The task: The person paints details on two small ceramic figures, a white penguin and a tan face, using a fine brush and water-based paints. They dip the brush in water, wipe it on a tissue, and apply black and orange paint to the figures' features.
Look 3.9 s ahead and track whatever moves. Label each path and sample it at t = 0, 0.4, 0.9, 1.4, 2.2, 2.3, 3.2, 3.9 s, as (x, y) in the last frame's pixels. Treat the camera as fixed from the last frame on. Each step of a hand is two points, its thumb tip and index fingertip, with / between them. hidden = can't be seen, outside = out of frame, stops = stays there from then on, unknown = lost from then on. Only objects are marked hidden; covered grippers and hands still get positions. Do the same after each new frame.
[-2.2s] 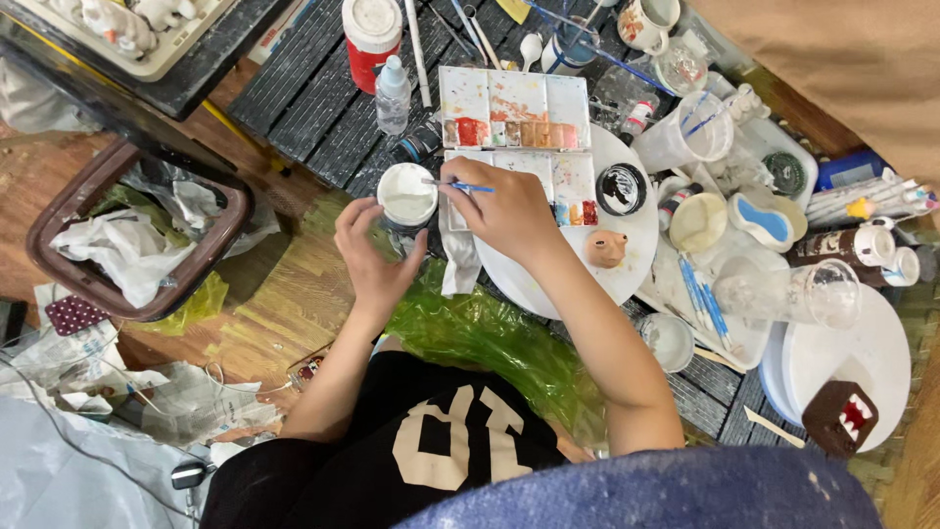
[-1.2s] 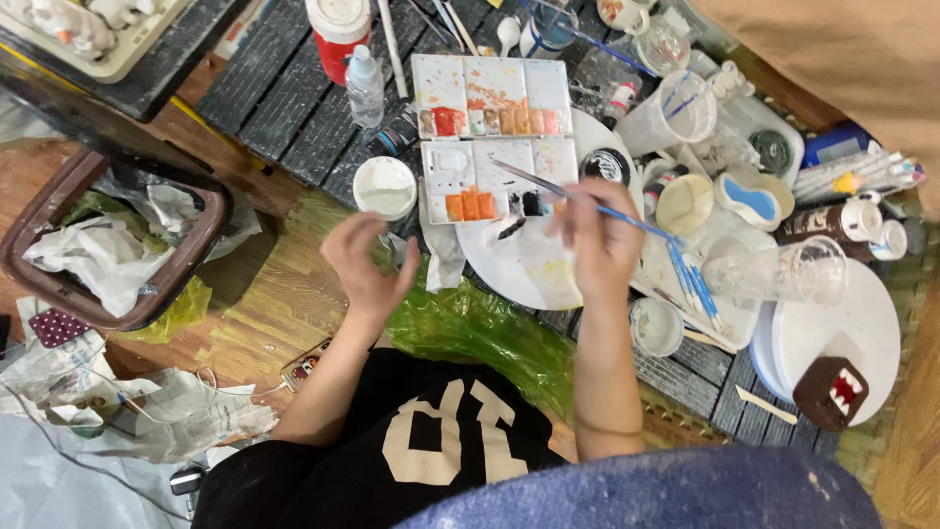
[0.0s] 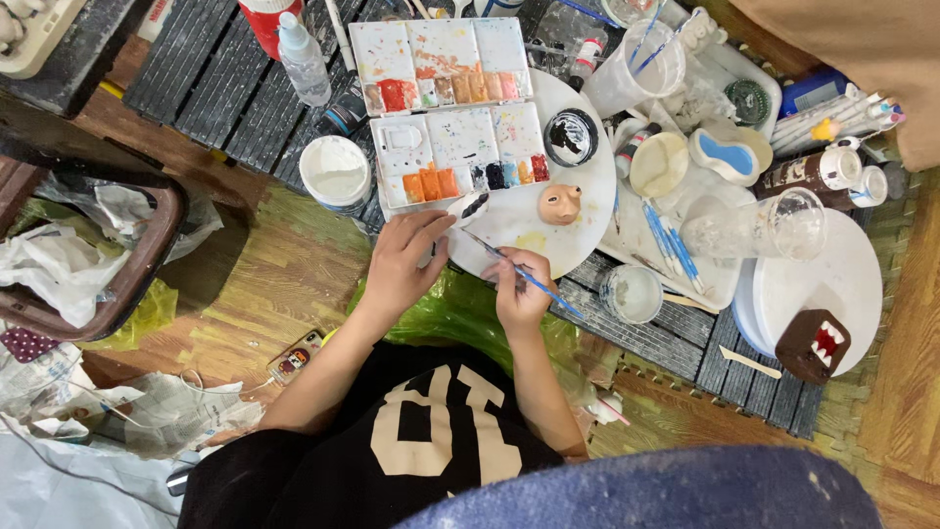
blue-handled paintbrush: (521, 273) (517, 270) (675, 254) (629, 162) (646, 173) (641, 183) (511, 279) (515, 273)
left hand: (444, 243)/(451, 219) (446, 245)/(451, 218) (443, 246)/(445, 220) (412, 245)/(412, 231) (428, 253)/(433, 233) (433, 250)/(434, 226) (447, 248)/(445, 220) (447, 248)/(446, 219)
right hand: (505, 261)/(514, 257) (500, 258)/(506, 255) (662, 229)/(659, 232) (622, 154)/(617, 155) (644, 159)/(633, 156) (649, 182)/(643, 179) (494, 268)/(502, 262) (500, 265)/(509, 258)

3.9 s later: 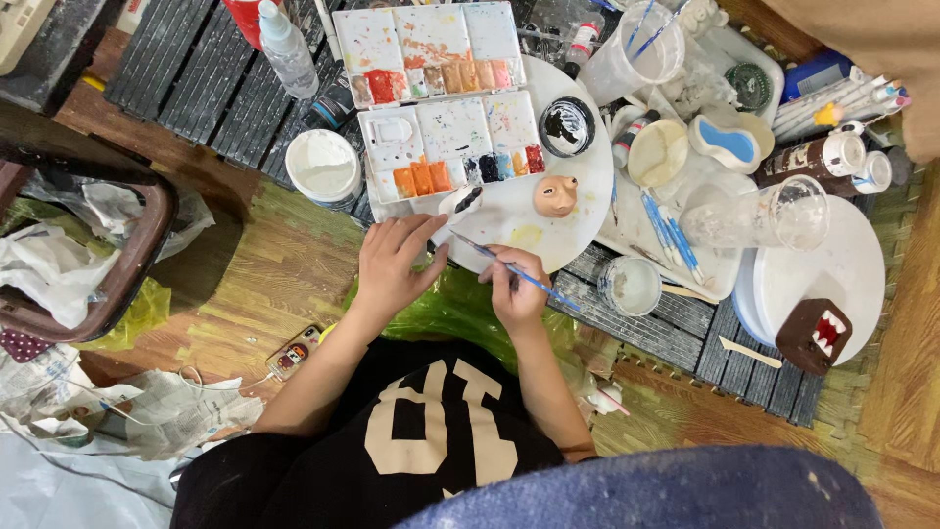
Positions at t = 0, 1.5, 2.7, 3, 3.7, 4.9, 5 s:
blue-handled paintbrush: (513, 269) (531, 258) (519, 261) (536, 253) (519, 255) (559, 260) (567, 264)
right hand: (498, 260)/(506, 254) (515, 253)/(522, 247) (503, 254)/(509, 247) (520, 246)/(524, 241) (504, 250)/(506, 244) (548, 255)/(552, 249) (556, 257)/(561, 252)

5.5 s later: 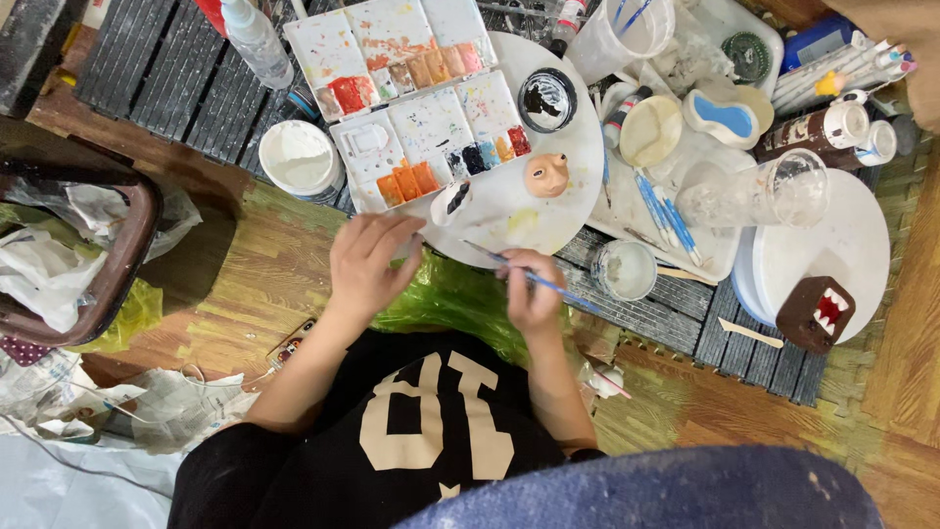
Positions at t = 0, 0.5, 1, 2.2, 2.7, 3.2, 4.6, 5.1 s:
blue-handled paintbrush: (527, 273) (508, 268) (535, 255) (563, 245) (562, 245) (570, 244) (587, 254) (587, 255)
white ceramic penguin figure with black crest: (451, 203) (451, 203) (451, 203) (451, 203) (452, 204) (454, 202) (448, 258) (446, 267)
left hand: (416, 236)/(418, 219) (416, 240)/(427, 217) (422, 242)/(437, 222) (430, 241)/(432, 196) (465, 220)/(450, 164) (459, 218)/(454, 169) (441, 254)/(477, 220) (440, 264)/(471, 222)
right hand: (517, 263)/(517, 259) (495, 256)/(497, 252) (518, 248)/(518, 242) (560, 240)/(554, 236) (561, 240)/(556, 238) (575, 240)/(567, 236) (596, 251)/(590, 250) (595, 252)/(589, 252)

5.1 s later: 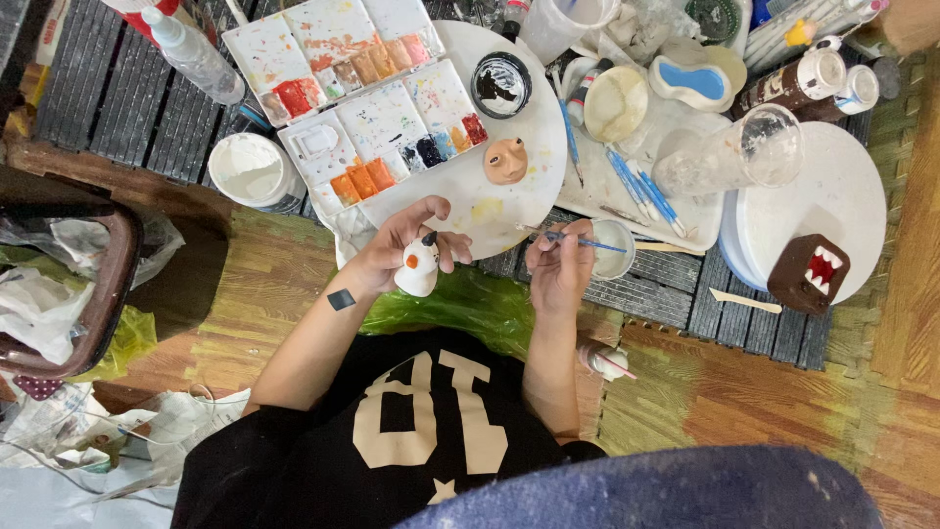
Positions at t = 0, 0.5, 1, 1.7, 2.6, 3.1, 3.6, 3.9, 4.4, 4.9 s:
blue-handled paintbrush: (566, 238) (519, 254) (515, 265) (532, 262) (542, 241) (539, 248) (528, 244) (598, 274) (562, 265) (559, 267)
white ceramic penguin figure with black crest: (417, 264) (462, 242) (466, 233) (483, 239) (505, 222) (504, 229) (490, 236) (468, 221) stops
left hand: (410, 261)/(440, 217) (453, 254)/(449, 200) (451, 248)/(449, 189) (467, 255)/(457, 188) (446, 244)/(438, 232) (487, 261)/(468, 215) (483, 258)/(465, 229) (455, 244)/(439, 220) stops
right hand: (573, 234)/(568, 235) (458, 276)/(500, 255) (457, 251)/(505, 258) (468, 251)/(515, 260) (523, 242)/(532, 233) (520, 250)/(530, 237) (508, 257)/(520, 237) (592, 262)/(578, 235) (556, 261)/(546, 257) (554, 266)/(550, 256)

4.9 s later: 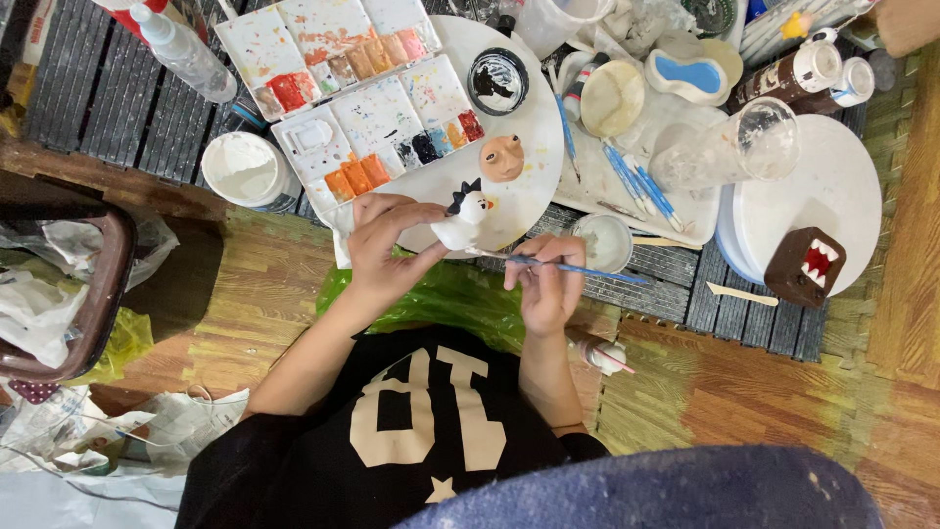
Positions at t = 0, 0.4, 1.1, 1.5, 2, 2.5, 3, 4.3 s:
blue-handled paintbrush: (555, 264) (557, 257) (563, 249) (558, 249) (550, 248) (569, 245) (560, 205) (276, 169)
white ceramic penguin figure with black crest: (461, 217) (464, 220) (464, 222) (466, 222) (468, 224) (466, 225) (412, 220) (155, 194)
left hand: (449, 242)/(435, 215) (449, 242)/(437, 219) (454, 246)/(439, 220) (457, 247)/(440, 222) (457, 247)/(441, 223) (455, 248)/(440, 224) (401, 241)/(382, 225) (187, 209)/(126, 215)
right hand: (551, 263)/(546, 254) (549, 254)/(545, 248) (561, 245)/(553, 241) (553, 248)/(546, 242) (551, 248)/(544, 240) (558, 242)/(550, 235) (533, 195)/(532, 189) (270, 176)/(273, 164)

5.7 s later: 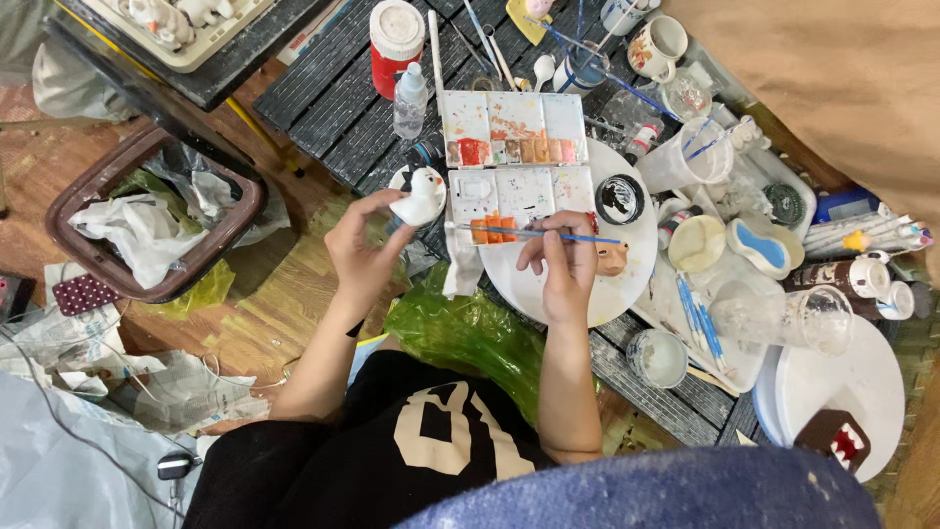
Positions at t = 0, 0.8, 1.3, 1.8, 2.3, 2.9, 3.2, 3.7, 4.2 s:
blue-handled paintbrush: (535, 232) (550, 246) (548, 250) (548, 257) (549, 254) (554, 248) (552, 247) (558, 250) (554, 255)
white ceramic penguin figure with black crest: (420, 197) (449, 212) (459, 216) (467, 217) (467, 213) (472, 211) stops
left hand: (415, 219)/(394, 194) (443, 236)/(429, 209) (452, 238)/(439, 210) (457, 241)/(447, 218) (455, 239)/(446, 218) (461, 239)/(456, 218) stops
right hand: (552, 232)/(551, 226) (572, 243)/(570, 240) (565, 248)/(564, 244) (559, 255)/(560, 249) (561, 251)/(561, 247) (570, 248)/(570, 244) stops

